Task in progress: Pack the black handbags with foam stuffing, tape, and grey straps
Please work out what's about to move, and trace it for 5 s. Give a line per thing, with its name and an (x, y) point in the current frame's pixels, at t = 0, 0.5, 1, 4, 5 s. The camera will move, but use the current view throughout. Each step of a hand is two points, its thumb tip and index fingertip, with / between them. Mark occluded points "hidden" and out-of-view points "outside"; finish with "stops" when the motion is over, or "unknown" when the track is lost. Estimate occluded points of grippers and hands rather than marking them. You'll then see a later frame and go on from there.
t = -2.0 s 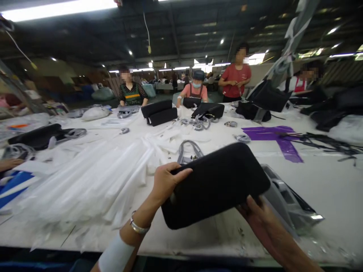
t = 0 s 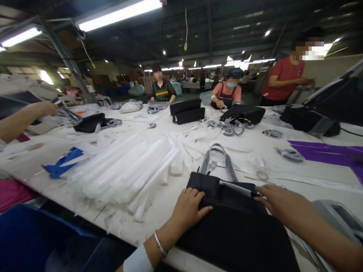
black handbag with grey handles: (235, 223) (222, 213) (237, 226) (232, 228) (237, 233)
white foam stuffing strip: hidden (157, 175) (213, 159) hidden hidden
left hand: (212, 210)/(206, 196) (212, 208)/(204, 198) (208, 226)/(208, 209) (241, 253)/(254, 254) (186, 200)/(180, 191)
right hand: (251, 197)/(250, 195) (169, 165)/(165, 166) (248, 165)/(239, 154) (224, 225)/(217, 204) (221, 234)/(214, 214)

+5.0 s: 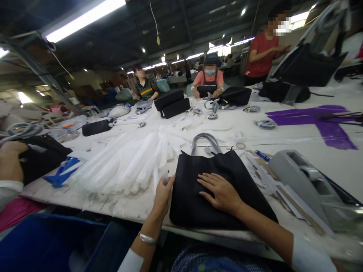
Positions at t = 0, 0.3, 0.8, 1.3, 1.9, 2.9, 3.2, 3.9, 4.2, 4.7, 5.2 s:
black handbag with grey handles: (216, 190) (217, 191) (221, 195) (224, 195) (224, 195) (218, 195) (216, 196) (214, 196) (218, 196) stops
translucent foam wrap strip: hidden hidden hidden hidden hidden (266, 177) (286, 174) (311, 175) (197, 169) (214, 154) (214, 187)
left hand: (173, 175)/(169, 171) (153, 181)/(154, 175) (155, 178)/(157, 175) (160, 177)/(147, 174) (164, 177)/(163, 174) (217, 186)/(219, 175) (218, 186)/(219, 176) (217, 186)/(218, 175) (204, 179)/(204, 166) (215, 173)/(217, 161) (235, 195)/(250, 189)
right hand: (202, 193)/(196, 180) (203, 192)/(197, 182) (204, 192)/(198, 183) (204, 192)/(199, 183) (204, 191)/(199, 183) (267, 182)/(268, 183) (280, 183)/(270, 179) (307, 181)/(285, 174) (223, 188)/(217, 175) (198, 209)/(191, 192) (196, 220)/(190, 200)

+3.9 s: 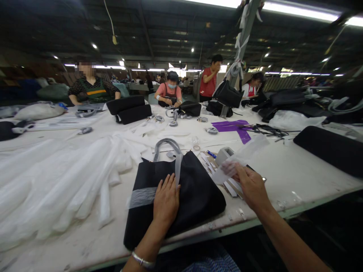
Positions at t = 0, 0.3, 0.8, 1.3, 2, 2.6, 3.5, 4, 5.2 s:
translucent foam wrap strip: (238, 160) (159, 172) (175, 155) (176, 188) (170, 191) (171, 192) (170, 192) (169, 192) hidden
left hand: (179, 186)/(179, 176) (166, 181)/(166, 168) (176, 172)/(178, 161) (194, 190)/(205, 182) (202, 200)/(206, 181) (194, 207)/(199, 190) stops
right hand: (237, 165)/(225, 164) (184, 186)/(178, 175) (161, 217)/(152, 201) (159, 232)/(151, 210) (208, 192)/(202, 180) (255, 170)/(251, 165) (275, 159)/(269, 168) (268, 195)/(269, 201) (209, 176)/(216, 178)

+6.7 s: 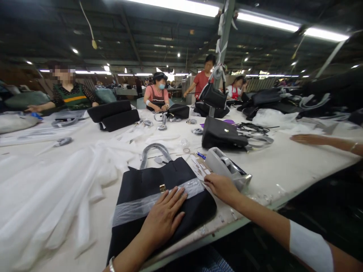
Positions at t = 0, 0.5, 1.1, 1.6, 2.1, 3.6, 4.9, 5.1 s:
black handbag with grey handles: (161, 206) (161, 206) (161, 206) (161, 206) (161, 206) (161, 206) (157, 169) (159, 171)
translucent foam wrap strip: (159, 201) (156, 202) (154, 203) (159, 201) (158, 201) (162, 200) (173, 208) (173, 208)
left hand: (183, 214)/(188, 195) (183, 214)/(189, 195) (183, 215)/(189, 196) (183, 215)/(188, 195) (183, 214)/(188, 195) (185, 217)/(188, 197) (155, 168)/(154, 168) (154, 171)/(151, 173)
right hand: (206, 183)/(205, 184) (239, 162)/(235, 169) (257, 184)/(256, 188) (232, 196)/(230, 198) (196, 190)/(201, 188) (188, 182)/(186, 165) (164, 165)/(161, 168) (161, 171)/(162, 173)

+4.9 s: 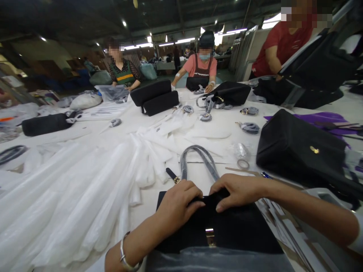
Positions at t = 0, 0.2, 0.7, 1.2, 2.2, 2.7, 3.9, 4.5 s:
black handbag with grey handles: (216, 234) (215, 232) (221, 230) (217, 232) (215, 229) outside outside outside
left hand: (204, 204)/(201, 201) (200, 206)/(195, 203) (202, 223)/(199, 225) (208, 222)/(201, 226) (197, 170)/(204, 171) (211, 201)/(214, 198) outside/(225, 265) outside/(217, 260)
right hand: (220, 210)/(211, 203) (214, 220)/(212, 213) (217, 193)/(224, 198) (187, 198)/(190, 196) (206, 186)/(193, 162) (216, 196)/(207, 193) outside outside/(229, 267)

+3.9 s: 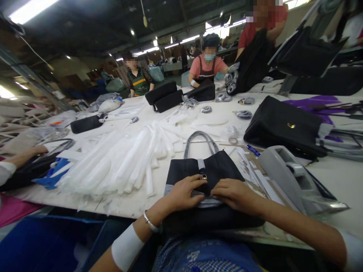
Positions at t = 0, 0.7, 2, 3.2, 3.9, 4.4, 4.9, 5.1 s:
black handbag with grey handles: (209, 193) (210, 194) (201, 155) (203, 168) (202, 160) (202, 162) (207, 174) (206, 178)
coiled grey strap: (244, 115) (244, 115) (237, 115) (231, 146) stops
left hand: (204, 197)/(207, 181) (202, 194)/(200, 173) (192, 158)/(197, 158) (192, 135)/(191, 133) (198, 111)/(194, 118) (200, 101)/(196, 108) (201, 111)/(200, 120) (199, 113)/(199, 122)
right hand: (216, 196)/(210, 196) (210, 180)/(209, 181) (236, 115)/(239, 115) (212, 129)/(212, 125) (202, 120)/(203, 118) (205, 117)/(200, 109) (231, 138)/(233, 140) (233, 146)/(235, 142)

